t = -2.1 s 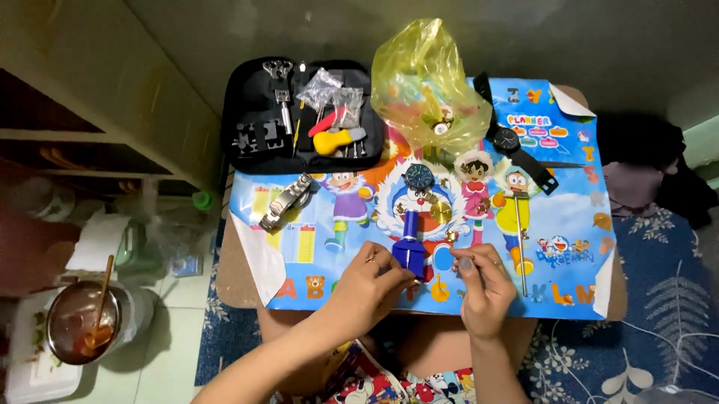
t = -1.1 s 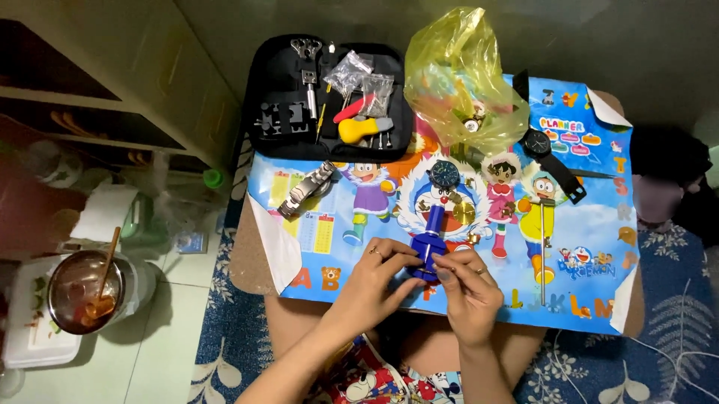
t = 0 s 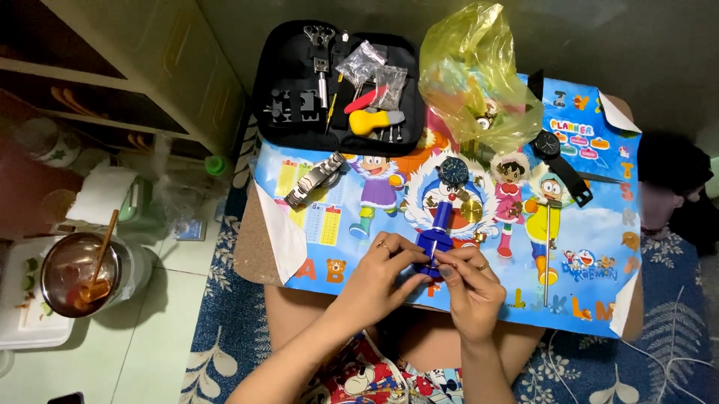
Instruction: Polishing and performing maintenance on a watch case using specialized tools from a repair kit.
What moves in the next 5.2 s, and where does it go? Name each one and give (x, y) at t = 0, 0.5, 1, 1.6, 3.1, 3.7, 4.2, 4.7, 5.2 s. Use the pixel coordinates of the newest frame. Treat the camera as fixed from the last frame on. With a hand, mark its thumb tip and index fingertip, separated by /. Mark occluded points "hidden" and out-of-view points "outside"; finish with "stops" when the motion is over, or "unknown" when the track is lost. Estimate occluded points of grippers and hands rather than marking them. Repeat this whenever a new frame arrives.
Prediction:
small metal watchmaker's hammer: (547, 250) (547, 250) (547, 250) (547, 250) (552, 252) (575, 264) stops
left hand: (425, 279)/(425, 261) (424, 278)/(426, 261) (430, 279)/(431, 250) (432, 271)/(435, 242) (433, 275)/(438, 262) (434, 279)/(439, 255) (432, 262)/(429, 260) (395, 231)/(400, 231) (388, 231)/(385, 224)
right hand: (439, 267)/(438, 253) (439, 269)/(439, 253) (438, 267)/(437, 255) (436, 273)/(450, 245) (562, 300)/(569, 293) (442, 279)/(440, 266) (493, 282)/(496, 271) (456, 291)/(444, 279) (422, 283)/(441, 255)

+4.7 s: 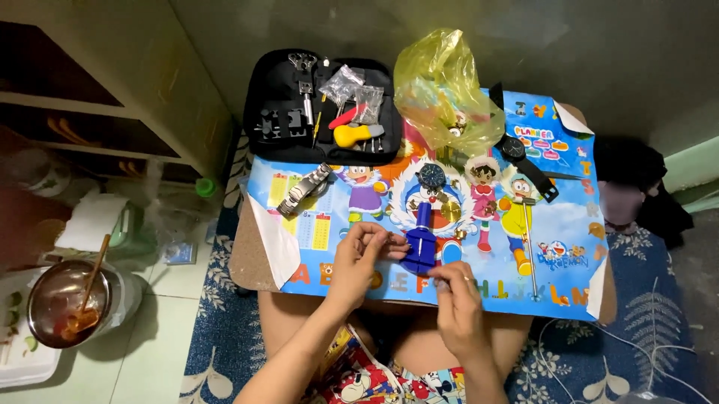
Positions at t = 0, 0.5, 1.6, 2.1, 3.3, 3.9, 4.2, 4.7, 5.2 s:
blue plastic watch link remover tool: (420, 244) (418, 244) (395, 215) (395, 215) (394, 182) (409, 247) (426, 241) (426, 241) (420, 251)
left hand: (382, 234)/(386, 234) (375, 234)/(373, 228) (373, 244)/(371, 239) (428, 290)/(436, 280) (379, 233)/(414, 214) (430, 230)/(408, 208) (428, 205)/(412, 198) (425, 204)/(421, 188) (419, 241)/(432, 235)
right hand: (441, 287)/(429, 276) (409, 283)/(425, 256) (423, 288)/(416, 267) (447, 227)/(442, 220) (465, 174)/(462, 171) (461, 186)/(453, 183) (444, 199)/(443, 195) (457, 190)/(453, 185) (452, 195)/(440, 193)

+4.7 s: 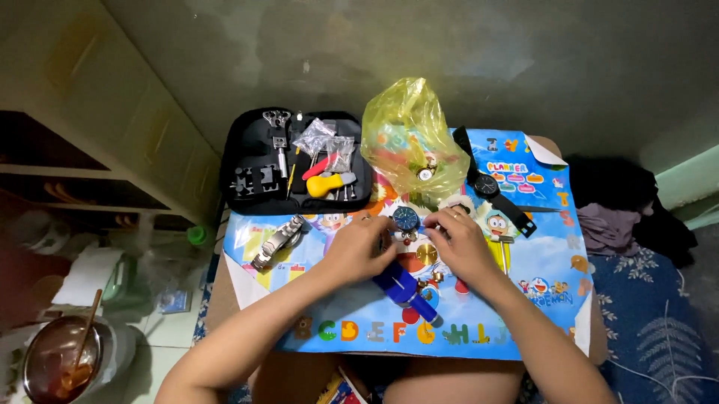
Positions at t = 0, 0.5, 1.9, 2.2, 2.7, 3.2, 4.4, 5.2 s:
blue plastic watch link remover tool: (400, 286) (393, 298) hidden (355, 300) (351, 247) hidden hidden (362, 243)
small metal watchmaker's hammer: (503, 257) (503, 257) (503, 257) (503, 257) (503, 257) (503, 257) (455, 319) (433, 307)
left hand: (395, 249)/(392, 232) (388, 290)/(401, 283) (386, 323)/(392, 280) (411, 277)/(403, 256) (415, 299)/(415, 260) (396, 279)/(402, 262) (394, 278)/(399, 264) (391, 276)/(393, 269)
right hand: (428, 231)/(424, 227) (424, 237)/(411, 235) (394, 316)/(400, 284) (401, 328)/(417, 306) (418, 313)/(429, 261) (421, 334)/(420, 281) (473, 343)/(471, 334) (455, 336)/(455, 325)

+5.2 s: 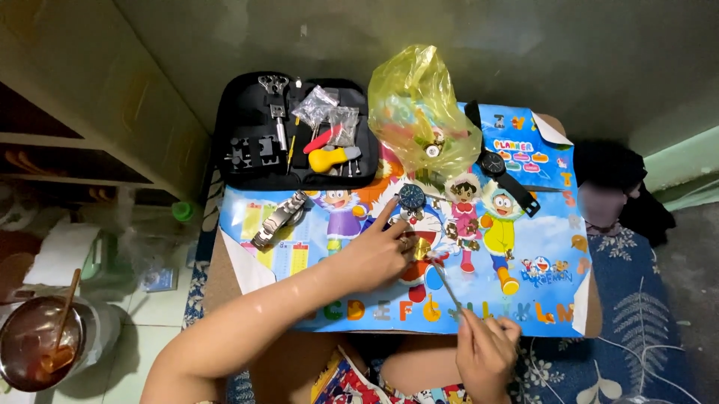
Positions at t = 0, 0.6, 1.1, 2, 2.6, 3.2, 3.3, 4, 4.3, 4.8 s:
small metal watchmaker's hammer: (452, 292) (466, 290) (462, 292) (458, 302) (442, 299) (449, 299) (451, 296) (465, 311) (446, 297) (452, 297)
left hand: (400, 260)/(401, 253) (406, 257)/(414, 250) (407, 265)/(416, 254) (405, 259)/(414, 239) (405, 258)/(414, 241) (405, 258)/(412, 240) (406, 259)/(412, 240) (404, 258)/(410, 244) (403, 261)/(408, 250) (411, 261)/(411, 258)
right hand: (462, 320)/(462, 309) (473, 322)/(473, 313) (467, 329)/(470, 322) (469, 343)/(468, 332) (453, 332)/(455, 323) (458, 333)/(458, 324) (462, 335)/(461, 326) (471, 345)/(462, 334) (453, 335)/(456, 328) (459, 336)/(457, 330)

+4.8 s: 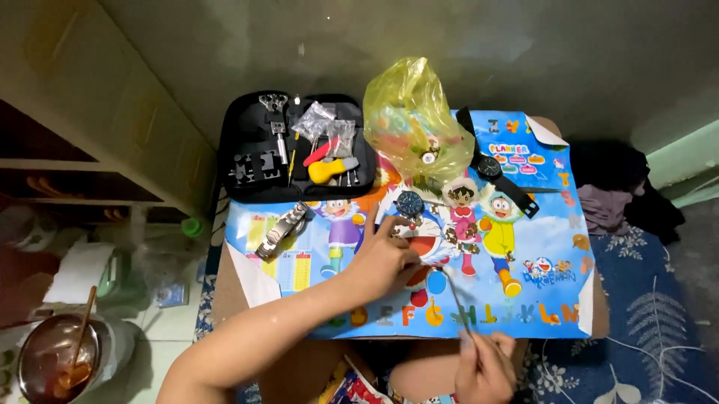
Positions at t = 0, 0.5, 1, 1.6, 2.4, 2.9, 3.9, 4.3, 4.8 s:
small metal watchmaker's hammer: (456, 301) (455, 299) (463, 311) (464, 313) (463, 311) (460, 300) (448, 309) (450, 299) (465, 313)

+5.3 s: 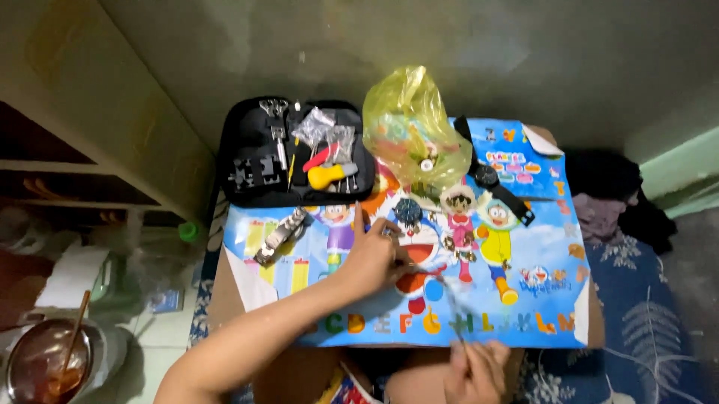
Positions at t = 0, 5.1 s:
left hand: (403, 270)/(404, 262) outside
right hand: (457, 350)/(457, 344) outside

